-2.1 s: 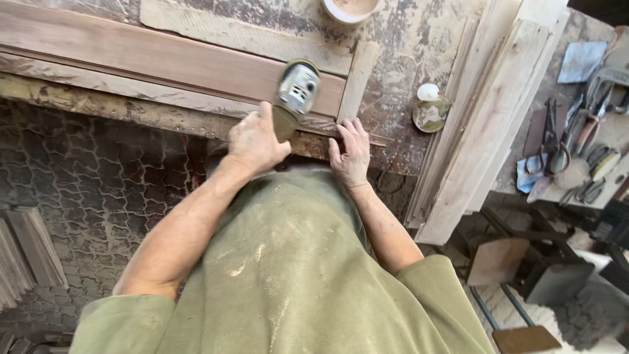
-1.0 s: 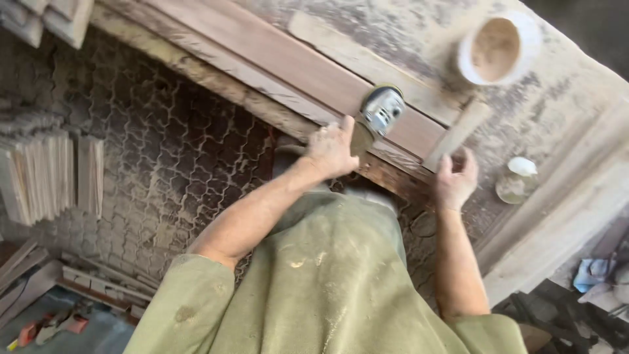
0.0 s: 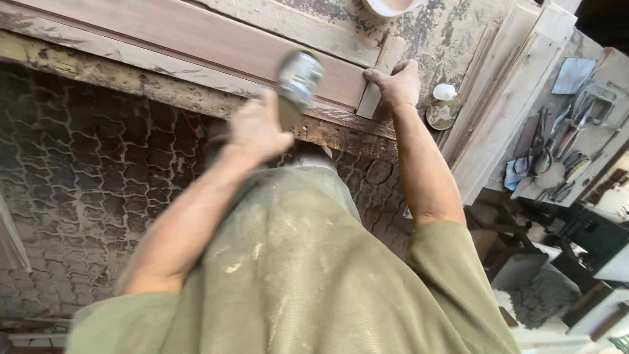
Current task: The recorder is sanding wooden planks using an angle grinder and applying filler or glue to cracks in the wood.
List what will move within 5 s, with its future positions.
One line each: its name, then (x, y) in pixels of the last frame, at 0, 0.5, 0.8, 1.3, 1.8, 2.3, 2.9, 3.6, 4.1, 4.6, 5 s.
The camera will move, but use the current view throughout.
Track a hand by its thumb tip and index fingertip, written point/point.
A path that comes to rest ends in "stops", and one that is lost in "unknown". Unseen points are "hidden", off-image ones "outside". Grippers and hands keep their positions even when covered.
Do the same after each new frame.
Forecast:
angle grinder: (291, 103) (184, 95) outside (266, 114) (217, 110) outside (276, 139) (79, 233) (133, 231) (171, 229) (194, 228)
long pinkish wooden plank: (197, 37) (197, 37) (197, 37) (197, 37) (197, 37) (197, 37) (197, 37) (175, 60) outside outside outside
left hand: (282, 137)/(264, 97) (193, 128)/(154, 93) (17, 119)/outside (251, 147)/(234, 107) (212, 144)/(186, 109) (23, 129)/outside (273, 167)/(250, 128) (93, 235)/(69, 232) unknown
right hand: (368, 74)/(398, 70) (372, 78)/(398, 75) (379, 72)/(407, 67) (358, 73)/(389, 67) (362, 71)/(390, 65) (371, 69)/(398, 62) (368, 70)/(400, 66) (147, 67)/(151, 17) outside outside outside

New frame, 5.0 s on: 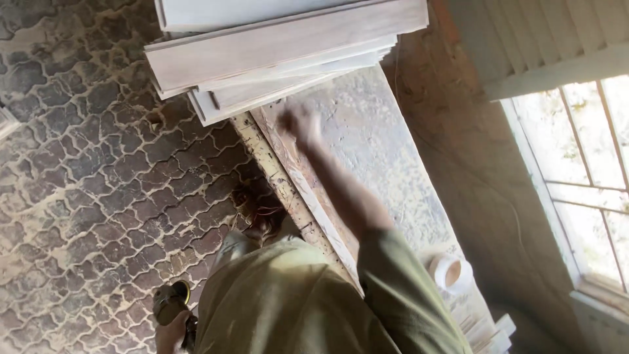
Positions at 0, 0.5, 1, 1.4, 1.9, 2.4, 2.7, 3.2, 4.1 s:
angle grinder: (173, 310) (156, 281) (178, 293) (192, 303) (188, 306) (165, 309) (184, 270) (281, 198) (330, 257)
pale wooden plank with knots: (484, 353) (484, 353) outside outside (368, 265) (370, 213) (370, 216) (357, 226) (357, 226)
left hand: (194, 310)/(186, 313) (176, 287)/(170, 289) (208, 295)/(187, 293) (215, 309)/(205, 310) (209, 318)/(185, 315) (185, 315)/(173, 319) (208, 279)/(180, 268) (298, 221)/(286, 197) (344, 283)/(335, 261)
right hand: (289, 107)/(285, 119) (375, 309)/(377, 307) outside outside (366, 255)/(368, 258) (342, 211)/(359, 198) (348, 220)/(362, 209) (375, 269)/(388, 259) (328, 318)/(311, 291)

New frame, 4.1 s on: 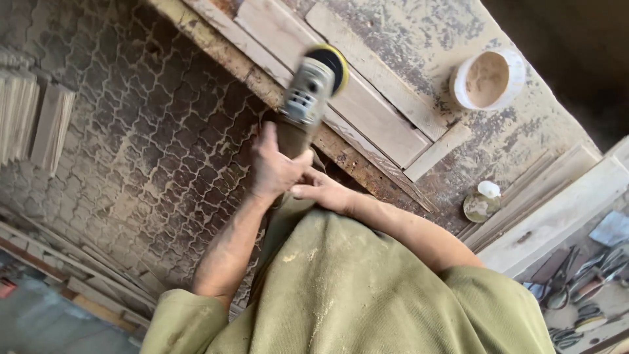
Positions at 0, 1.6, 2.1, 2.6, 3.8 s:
angle grinder: (297, 128) hidden (198, 55) stops
small white glue bottle: (488, 190) (501, 179) (409, 176) (281, 79) (263, 71)
left hand: (306, 153)/(288, 128) (249, 36)/(246, 46) (401, 186)/(397, 173) (295, 78)/(286, 85) (276, 70)/(271, 78)
right hand: (293, 195)/(283, 171) (491, 175)/(523, 182) (393, 187)/(399, 175) (507, 96)/(516, 91) (286, 96)/(297, 50)

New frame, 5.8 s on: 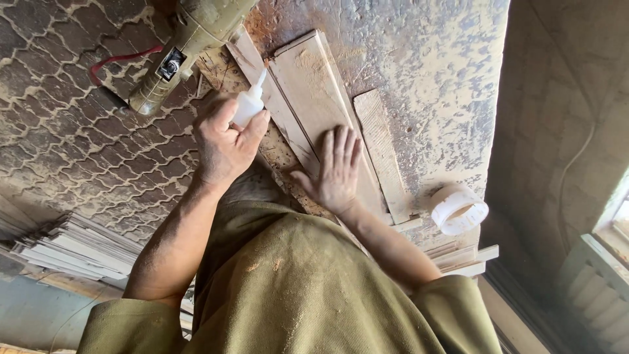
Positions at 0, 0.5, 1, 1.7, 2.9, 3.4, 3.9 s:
small white glue bottle: (248, 104) (245, 106) (281, 102) (299, 104) (344, 205) (341, 89) outside
round sanding disc: hidden hidden hidden hidden (409, 247) (358, 108) (314, 25)
left hand: (264, 111)/(250, 114) (259, 113)/(247, 112) (293, 112)/(280, 110) (308, 113)/(294, 114) (350, 212)/(345, 203) outside outside
right hand: (294, 171)/(334, 131) (264, 116)/(272, 54) (334, 193)/(369, 163) (332, 190)/(366, 159) (409, 245)/(419, 232) (356, 125)/(359, 102) (320, 44)/(315, 7)

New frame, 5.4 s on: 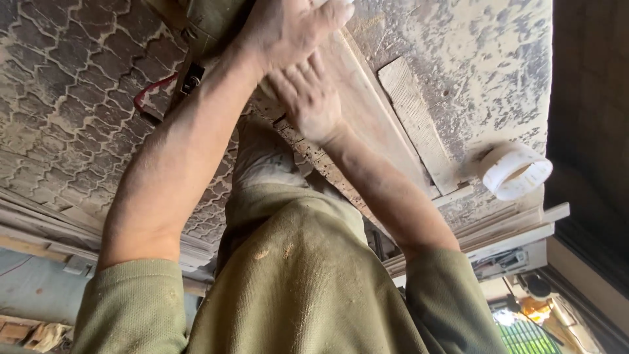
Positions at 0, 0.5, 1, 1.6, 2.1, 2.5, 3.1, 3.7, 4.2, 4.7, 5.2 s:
small white glue bottle: (339, 5) (270, 95) (281, 103) (268, 97) (268, 140) (267, 165) (296, 45) (303, 3) outside outside (221, 19)
round sanding disc: (280, 79) (384, 172) (385, 172) (379, 167) (379, 167) (386, 178) (396, 193) (360, 135) (291, 96) (289, 83) (315, 117)
left hand: (334, 23)/outside (281, 98)/(274, 100) (289, 103)/(280, 106) (269, 95)/(258, 106) (263, 133)/(256, 134) (275, 145)/(266, 147) (313, 32)/(318, 1) (330, 13)/outside outside (307, 5)/outside (257, 45)/(252, 47)
right hand: (288, 85)/(279, 60) (377, 174)/(375, 160) (373, 173)/(377, 159) (505, 180)/(509, 179) (502, 168)/(496, 170) (343, 116)/(346, 100) (382, 202)/(385, 185) (358, 134)/(354, 122) (284, 106)/(279, 80) (292, 98)/(273, 71) (318, 133)/(299, 114)

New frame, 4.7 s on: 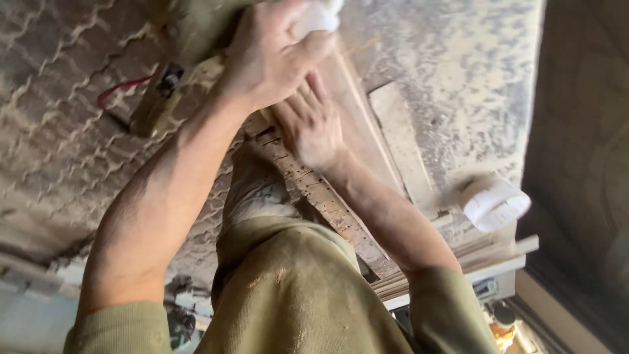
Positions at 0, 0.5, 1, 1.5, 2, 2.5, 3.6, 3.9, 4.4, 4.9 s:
angle grinder: (189, 49) (189, 49) (189, 49) (189, 49) (189, 49) (189, 49) (189, 49) (189, 49) outside (315, 125)
small white glue bottle: (318, 18) (249, 53) (264, 111) (255, 92) (306, 74) (389, 116) (542, 305) (563, 331) stops
round sanding disc: (290, 103) (314, 136) (356, 171) (358, 172) (359, 173) (362, 157) (484, 285) stops
white plastic tub of sawdust filler: (494, 203) (494, 203) (494, 203) (494, 203) (494, 203) (494, 203) (525, 234) (526, 270) (546, 320) (546, 320)
left hand: (324, 37)/(327, 24) (270, 72)/(262, 71) (277, 118)/(272, 122) (264, 100)/(261, 110) (307, 87)/(298, 90) (313, 100)/(315, 94) unknown
right hand: (290, 117)/(273, 91) (315, 151)/(298, 133) (347, 179)/(343, 165) (347, 180)/(343, 166) (351, 180)/(344, 166) (349, 173)/(344, 147) (471, 206)/(474, 205) (466, 240)/(465, 241) (432, 252)/(442, 247) (300, 247)/(311, 208)

